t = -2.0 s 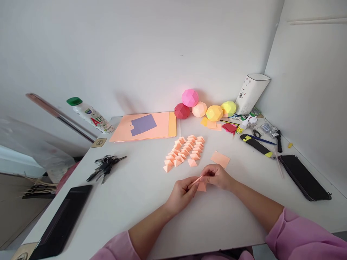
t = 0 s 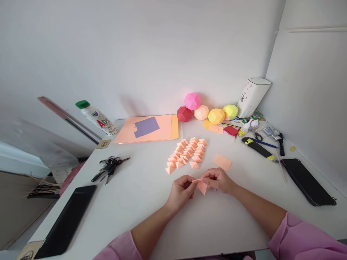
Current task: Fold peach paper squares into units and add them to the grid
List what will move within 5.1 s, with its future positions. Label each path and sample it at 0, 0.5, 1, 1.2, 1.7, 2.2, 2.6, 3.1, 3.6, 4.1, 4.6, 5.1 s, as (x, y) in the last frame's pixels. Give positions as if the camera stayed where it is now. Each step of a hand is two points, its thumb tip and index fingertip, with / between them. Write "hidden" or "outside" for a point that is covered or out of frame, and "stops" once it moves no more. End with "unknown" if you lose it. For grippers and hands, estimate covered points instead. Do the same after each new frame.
left hand: (199, 180)/(197, 186) (196, 181)/(193, 190) (198, 185)/(197, 189) (197, 186)/(196, 189) (197, 183)/(197, 185) (197, 187)/(195, 190) (193, 180)/(190, 184) (194, 177)/(193, 175) (194, 178)/(193, 173) (199, 184)/(198, 174) stops
right hand: (202, 180)/(203, 183) (203, 179)/(204, 183) (201, 184)/(201, 187) (201, 184)/(202, 187) (203, 182)/(204, 185) (206, 185)/(207, 187) (206, 174)/(208, 176) (205, 177)/(199, 177) (203, 179)/(201, 177) (202, 181)/(199, 179) stops

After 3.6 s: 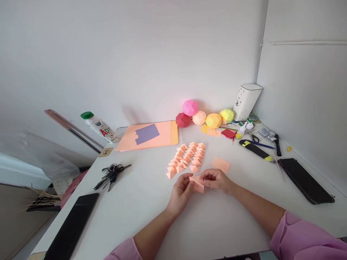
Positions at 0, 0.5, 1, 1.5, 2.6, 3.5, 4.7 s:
peach origami paper piece: (197, 184) (198, 187) (197, 186) (196, 186) (197, 187) (198, 189) (199, 193)
left hand: (194, 181)/(193, 176) (198, 186)/(197, 177) (197, 185)/(197, 177) (197, 186)/(196, 178) (197, 185)/(196, 181) (197, 184)/(199, 187) (199, 186)/(198, 191)
right hand: (202, 182)/(200, 180) (201, 183)/(199, 182) (201, 183)/(197, 182) (201, 183)/(198, 183) (200, 186)/(197, 185) (200, 185)/(197, 182) (201, 187)/(201, 189)

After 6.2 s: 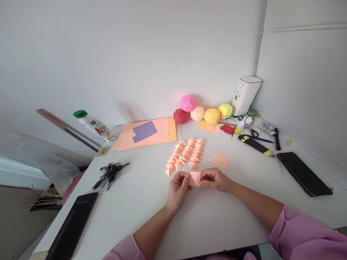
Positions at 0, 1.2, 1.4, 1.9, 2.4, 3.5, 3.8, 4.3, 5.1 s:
left hand: (190, 175)/(189, 180) (195, 180)/(192, 177) (197, 181)/(195, 175) (198, 182)/(196, 175) (197, 182)/(196, 176) (197, 182)/(199, 183) (197, 182)/(199, 184) (197, 183)/(200, 183) (198, 183)/(200, 186)
right hand: (201, 183)/(202, 185) (201, 178)/(200, 177) (200, 179)/(199, 178) (200, 179)/(198, 179) (200, 179)/(197, 179) (200, 184)/(200, 183) (200, 182)/(201, 183) (199, 182)/(201, 183) (200, 184)/(202, 185)

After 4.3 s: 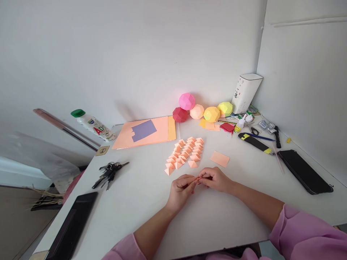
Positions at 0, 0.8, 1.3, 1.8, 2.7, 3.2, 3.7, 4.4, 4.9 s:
left hand: (197, 182)/(200, 181) (198, 181)/(200, 184) (199, 181)/(199, 187) (198, 182)/(189, 193) (190, 174)/(193, 184) (196, 177)/(194, 184) (195, 177)/(194, 184) (192, 175)/(194, 182) (194, 177)/(194, 185)
right hand: (199, 180)/(201, 182) (200, 182)/(202, 184) (200, 183)/(201, 188) (200, 183)/(201, 189) (200, 182)/(198, 182) (201, 179)/(200, 179) (202, 178)/(199, 179) (200, 185)/(198, 184) (200, 185)/(194, 187)

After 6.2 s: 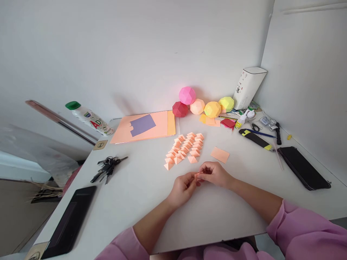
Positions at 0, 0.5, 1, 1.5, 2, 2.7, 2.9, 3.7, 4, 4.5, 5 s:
left hand: (199, 179)/(204, 178) (200, 181)/(202, 179) (199, 179)/(199, 183) (198, 177)/(195, 183) (198, 176)/(193, 184) (198, 176)/(194, 184) (199, 177)/(195, 185) (193, 170)/(196, 176) (194, 172)/(196, 171) (197, 176)/(201, 173) (197, 177)/(199, 170)
right hand: (197, 177)/(201, 176) (198, 175)/(202, 176) (198, 177)/(203, 178) (200, 180)/(205, 180) (204, 180)/(207, 180) (200, 176)/(202, 174) (200, 174)/(203, 177) (200, 177)/(200, 177) (199, 178)/(199, 179) (199, 176)/(201, 173) (200, 173)/(197, 168)

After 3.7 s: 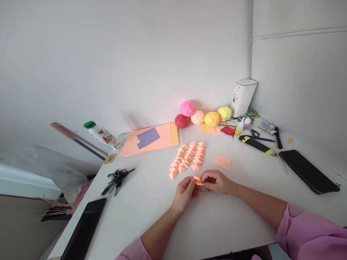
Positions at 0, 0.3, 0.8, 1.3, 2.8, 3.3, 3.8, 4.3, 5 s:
left hand: (196, 178)/(199, 184) (197, 180)/(199, 179) (200, 184)/(204, 180) (200, 185)/(202, 178) (200, 191)/(202, 179) (198, 192)/(201, 179) (200, 190)/(201, 179) (202, 188)/(202, 181) (198, 180)/(198, 183)
right hand: (203, 185)/(203, 185) (202, 186)/(202, 187) (202, 184)/(204, 181) (203, 180)/(200, 176) (205, 188)/(207, 189) stops

